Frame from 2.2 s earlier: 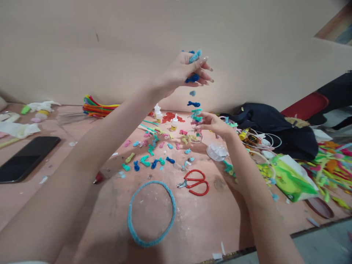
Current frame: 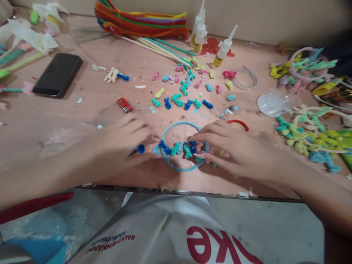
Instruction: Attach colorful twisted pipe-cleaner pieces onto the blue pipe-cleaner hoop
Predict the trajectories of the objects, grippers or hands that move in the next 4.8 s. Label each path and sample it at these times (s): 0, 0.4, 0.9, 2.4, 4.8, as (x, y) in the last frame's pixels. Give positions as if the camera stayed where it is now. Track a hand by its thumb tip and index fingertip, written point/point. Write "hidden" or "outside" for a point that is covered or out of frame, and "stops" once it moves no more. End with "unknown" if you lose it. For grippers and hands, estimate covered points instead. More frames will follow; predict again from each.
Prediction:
left hand: (154, 153)/(152, 145) (174, 156)/(171, 146) (171, 154)/(168, 148) unknown
right hand: (201, 152)/(190, 146) (186, 150)/(179, 150) (187, 155)/(180, 153) (187, 139)/(188, 149) (182, 140)/(185, 147)

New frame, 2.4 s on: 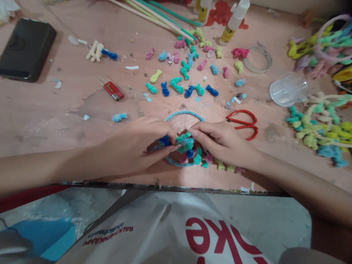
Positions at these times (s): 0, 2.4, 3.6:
right hand: (187, 133)/(188, 143) (182, 134)/(184, 142) (183, 138)/(196, 139)

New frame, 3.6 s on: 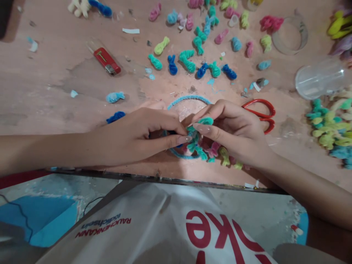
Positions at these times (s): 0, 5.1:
string of colorful twisted pipe-cleaner pieces: (195, 138) (182, 131)
left hand: (186, 137)/(185, 149) (146, 128)/(163, 121)
right hand: (195, 128)/(207, 130) (177, 146)/(170, 132)

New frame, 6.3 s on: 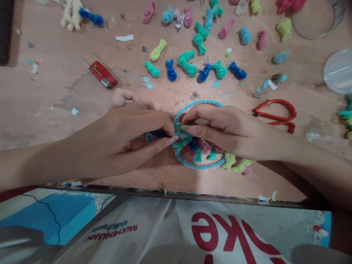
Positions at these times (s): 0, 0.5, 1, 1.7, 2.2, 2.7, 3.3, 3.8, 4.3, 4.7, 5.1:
string of colorful twisted pipe-cleaner pieces: (183, 138) (184, 131) (183, 135) (184, 141) (184, 143) (179, 143) (183, 142) (186, 153) (192, 154) (188, 146) (186, 138)
left hand: (171, 138)/(170, 141) (172, 138)/(166, 137) (164, 148)/(178, 136) (169, 143)/(168, 141) (168, 145)/(171, 142) (166, 135)/(172, 136) (164, 132)/(167, 135) (165, 133)/(165, 136) (171, 150)/(163, 152) (171, 151)/(172, 144) (168, 141)/(171, 134)
right hand: (183, 129)/(182, 134) (184, 144)/(171, 123) (184, 150)/(191, 150) (187, 150)/(187, 148) (188, 151)/(182, 147) (188, 149)/(174, 140) (195, 155)/(188, 156) (210, 173)/(198, 159) (214, 174)/(201, 155) (203, 138)/(200, 137) (188, 139)/(184, 122)

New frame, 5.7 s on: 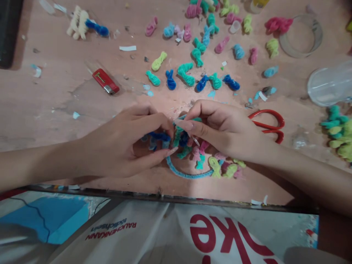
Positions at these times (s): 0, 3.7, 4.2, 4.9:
string of colorful twisted pipe-cleaner pieces: (182, 139) (188, 131) (191, 123) (192, 130)
right hand: (173, 124)/(189, 130) (191, 129)/(190, 121) (192, 123)/(202, 121) (192, 120)/(200, 119)

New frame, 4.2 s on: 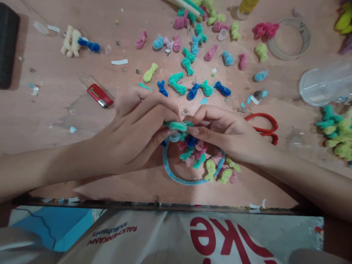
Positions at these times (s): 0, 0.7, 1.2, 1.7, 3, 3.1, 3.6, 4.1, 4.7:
string of colorful twisted pipe-cleaner pieces: (183, 134) (185, 139) (184, 135) (183, 133) (187, 138) (188, 137) (189, 134) (193, 140) (214, 149)
left hand: (166, 129)/(174, 127) (162, 142)/(172, 129) (165, 128)/(173, 127) (173, 121)/(173, 133) unknown
right hand: (183, 134)/(193, 132) (182, 132)/(191, 129) (185, 134)/(186, 127) (186, 148)/(181, 125) (182, 130)/(188, 127) (182, 128)/(188, 125) (187, 120)/(190, 126) (187, 115)/(193, 119) (220, 106)/(225, 113)

